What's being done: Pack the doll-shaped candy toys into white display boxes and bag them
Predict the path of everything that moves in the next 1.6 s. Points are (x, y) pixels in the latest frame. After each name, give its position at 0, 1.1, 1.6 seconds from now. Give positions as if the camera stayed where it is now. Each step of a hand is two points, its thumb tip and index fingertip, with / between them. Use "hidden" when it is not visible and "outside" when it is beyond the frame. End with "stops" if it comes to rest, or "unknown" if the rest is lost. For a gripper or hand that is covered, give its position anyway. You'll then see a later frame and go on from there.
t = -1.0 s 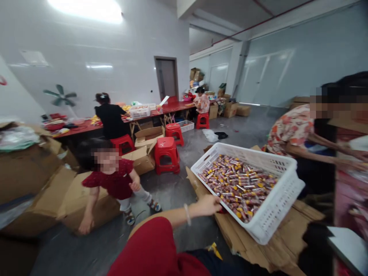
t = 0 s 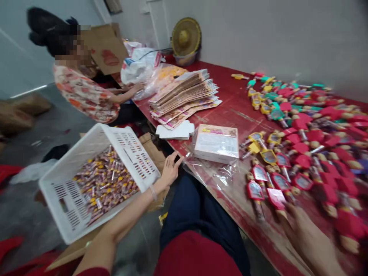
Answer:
printed display box in clear plastic bag: (216, 143) (212, 158) (205, 154)
left hand: (174, 165)/(182, 156) (188, 161)/(186, 166) (199, 155)/(196, 150)

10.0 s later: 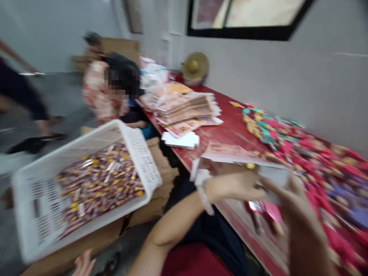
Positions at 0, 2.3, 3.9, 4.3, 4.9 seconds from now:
folding display box with white interior: (241, 165) (270, 160) hidden (247, 136) (253, 131)
tan and white cardboard insert: hidden hidden (188, 143) (189, 142) (200, 140)
left hand: (266, 192)/(258, 190) (233, 157)/(212, 128) (190, 150)/(189, 151) (191, 148)/(191, 148) (202, 142)/(203, 141)

